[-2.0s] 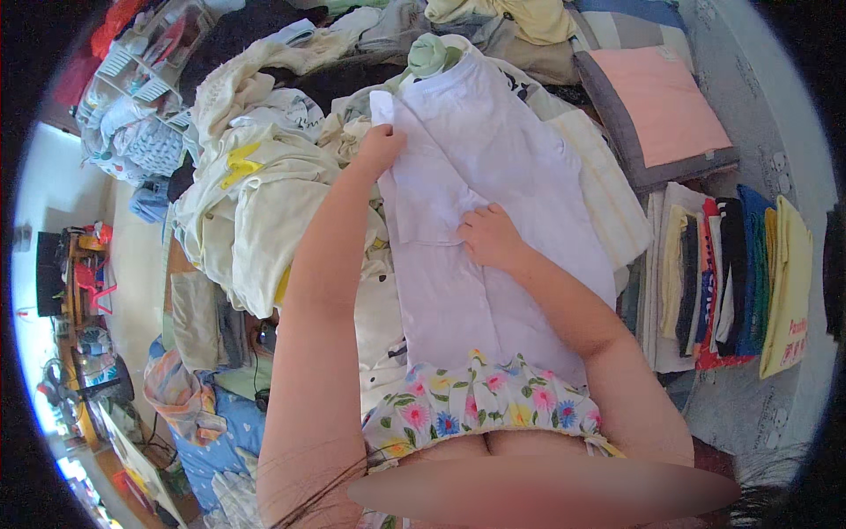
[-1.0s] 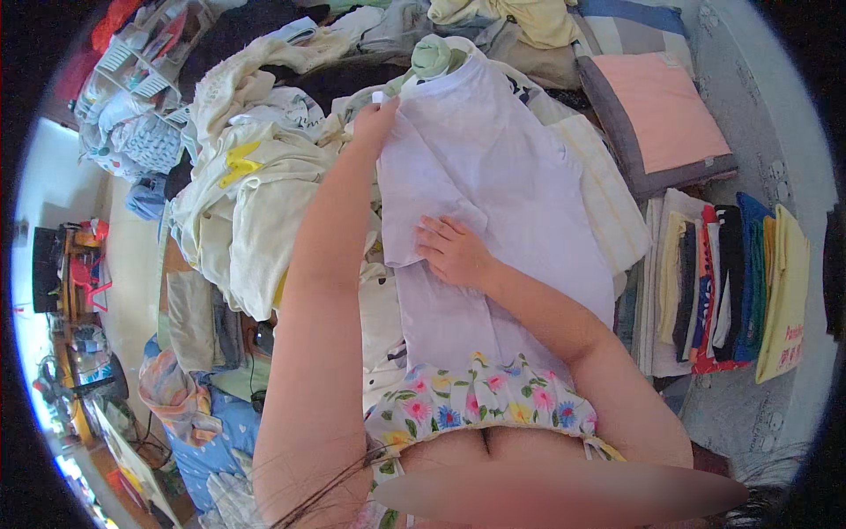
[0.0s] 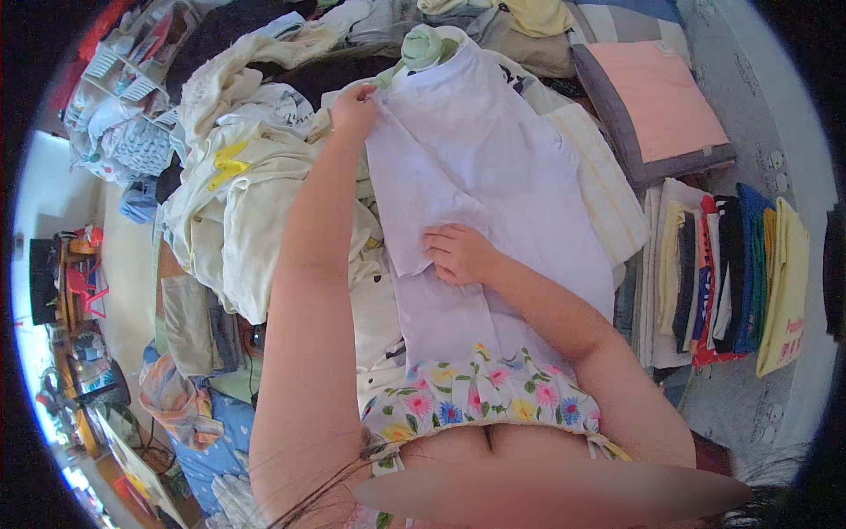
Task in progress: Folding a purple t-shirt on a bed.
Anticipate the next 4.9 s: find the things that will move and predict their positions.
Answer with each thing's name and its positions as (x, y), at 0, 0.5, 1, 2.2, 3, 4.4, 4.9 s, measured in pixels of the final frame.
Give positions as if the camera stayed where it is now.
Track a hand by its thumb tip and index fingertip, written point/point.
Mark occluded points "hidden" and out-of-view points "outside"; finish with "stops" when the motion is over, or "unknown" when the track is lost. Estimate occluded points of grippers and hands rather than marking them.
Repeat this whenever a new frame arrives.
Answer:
left hand: (363, 103)/(360, 84) (369, 109)/(348, 87) (378, 144)/(368, 144) (397, 148)/(391, 120) (410, 155)/(367, 113) (347, 97)/(340, 95) (351, 92)/(356, 96)
right hand: (434, 270)/(428, 256) (428, 278)/(415, 258) (408, 248)/(393, 207) (427, 225)/(405, 188) (446, 235)/(430, 199) (471, 220)/(476, 220) (477, 225)/(482, 230)

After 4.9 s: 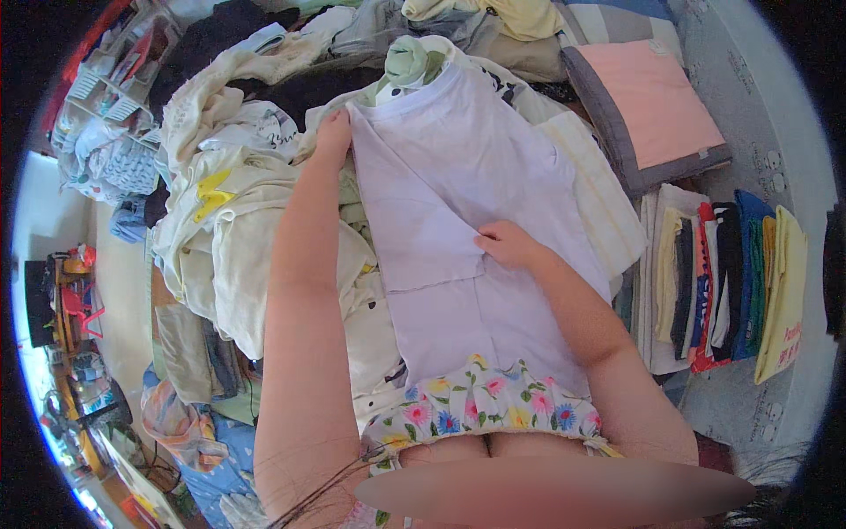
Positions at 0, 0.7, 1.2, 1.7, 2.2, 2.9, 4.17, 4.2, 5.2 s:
light purple t-shirt: (476, 222) (477, 221) (497, 232) (496, 250) (503, 251) (475, 216) (448, 258) (449, 260) (466, 249)
left hand: (347, 106)/(352, 110) (353, 95)/(346, 116) (405, 176)/(391, 146) (467, 287)/(464, 253) (539, 217)/(522, 193) (526, 180)/(520, 139) (346, 197)/(331, 187) (340, 193)/(317, 183) (441, 58)/(445, 64)
right hand: (477, 243)/(482, 246) (473, 237)/(478, 234) (594, 261)/(604, 254) (604, 333)/(602, 300) (608, 347)/(604, 308) (567, 387)/(551, 347) (550, 387)/(527, 361) (549, 387)/(526, 360) (536, 397)/(509, 364)

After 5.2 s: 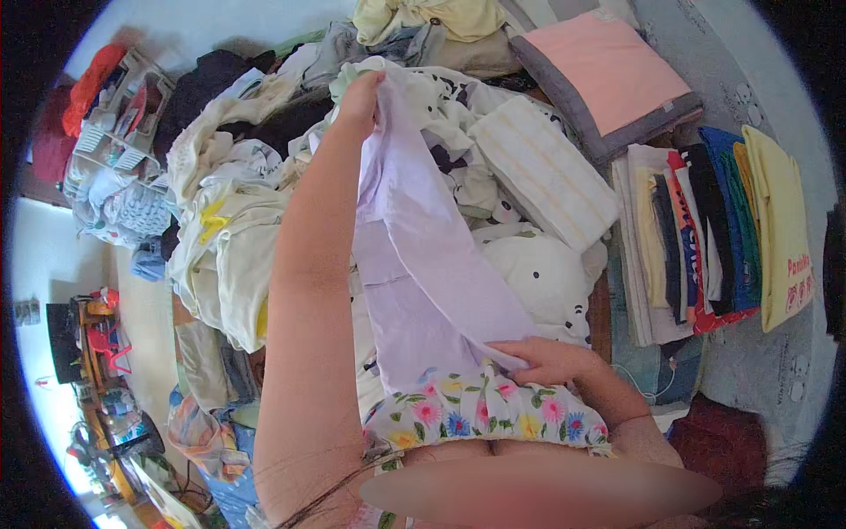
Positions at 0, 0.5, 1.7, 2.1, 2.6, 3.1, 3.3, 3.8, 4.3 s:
light purple t-shirt: (420, 241) (419, 251) (420, 243) (417, 240) (414, 245) (411, 256) (411, 256) (416, 255) (417, 258)
left hand: (382, 78)/(388, 82) (381, 124)/(377, 115) (394, 87)/(390, 82) (390, 85)/(390, 78) (400, 166)/(374, 149) (331, 149)/(330, 152) (332, 159)/(321, 158) (389, 199)/(389, 165) (381, 188)/(374, 154)
right hand: (512, 379)/(483, 348) (495, 378)/(460, 347) (493, 380)/(463, 351) (469, 385)/(435, 361) (486, 390)/(463, 370) (504, 372)/(498, 363) (477, 389)/(471, 376) (462, 415)/(447, 396) (472, 393)/(451, 382)

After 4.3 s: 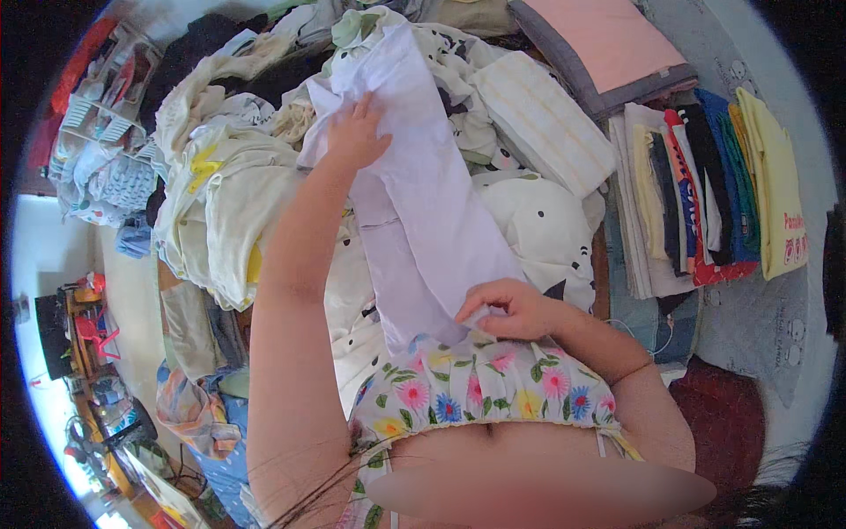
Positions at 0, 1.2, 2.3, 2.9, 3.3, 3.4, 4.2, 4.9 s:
light purple t-shirt: (418, 198) (430, 218) (426, 215) (420, 222) (420, 222) (420, 222) (419, 211) (421, 202)
left hand: (380, 131)/(373, 97) (440, 358)/(453, 343) (452, 369)/(464, 352) (446, 296)/(445, 267) (429, 294)/(412, 260) (432, 299)/(414, 262) (411, 264)/(411, 244) (474, 246)/(461, 203)
right hand: (481, 334)/(458, 323) (552, 319)/(533, 293) (538, 331)/(533, 308) (481, 308)/(457, 275) (491, 300)/(469, 289) (461, 261)/(442, 242) (478, 212)/(480, 197) (484, 241)/(477, 211)

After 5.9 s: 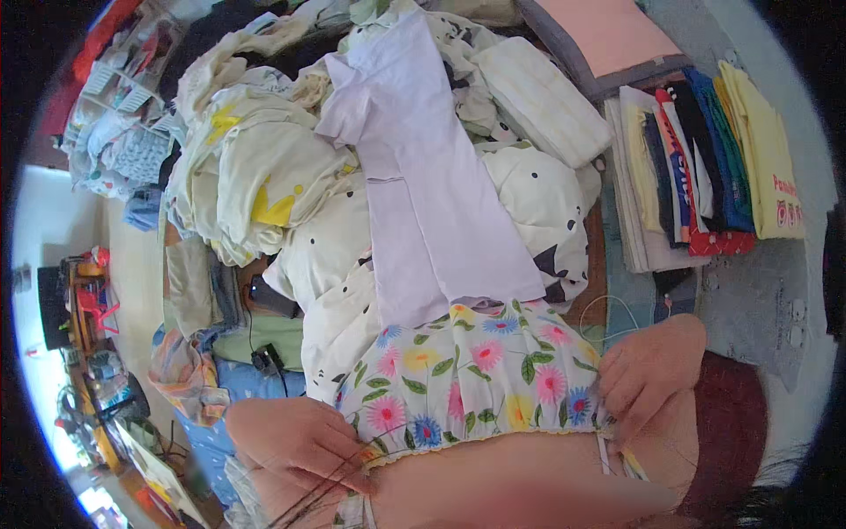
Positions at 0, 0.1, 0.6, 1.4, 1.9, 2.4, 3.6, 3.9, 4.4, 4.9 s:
light purple t-shirt: (423, 175) (423, 175) (423, 175) (425, 176) (422, 169) (421, 167) (428, 166) (432, 156) (426, 159) (424, 163)
left hand: (336, 487)/(359, 483) (340, 491)/(364, 486) (351, 450)/(367, 434) (451, 329)/(463, 309) (449, 319)/(448, 311) (436, 325)/(448, 314) (351, 135)/(334, 109) (335, 128)/(324, 121) (333, 114)/(325, 118) (333, 133)/(337, 146)
right hand: (649, 438)/(614, 449) (640, 445)/(607, 451) (645, 426)/(625, 417) (499, 314)/(480, 298) (488, 320)/(473, 314) (445, 278)/(426, 257) (435, 195)/(425, 176) (411, 187)/(404, 161) (404, 196)/(394, 178) (420, 65)/(414, 54)

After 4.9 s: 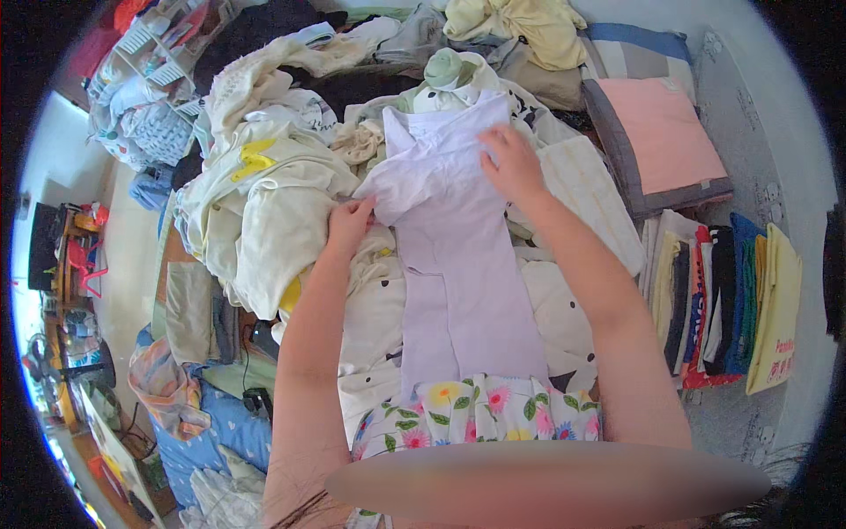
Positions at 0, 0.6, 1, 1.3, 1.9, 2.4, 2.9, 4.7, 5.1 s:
left hand: (373, 199)/(373, 213) (372, 197)/(370, 205) (347, 185)/(349, 195) (364, 176)/(369, 182) (340, 170)/(344, 168) (365, 175)/(342, 164) (365, 189)/(338, 178) (385, 156)/(371, 140) (397, 187)/(383, 182)
right hand: (485, 156)/(482, 141) (454, 131)/(453, 126) (456, 124)/(457, 123) (453, 127)/(454, 120) (457, 121)/(458, 118) (462, 122)/(459, 110) (490, 114)/(482, 97) (510, 111)/(499, 105) (499, 115)/(483, 107)

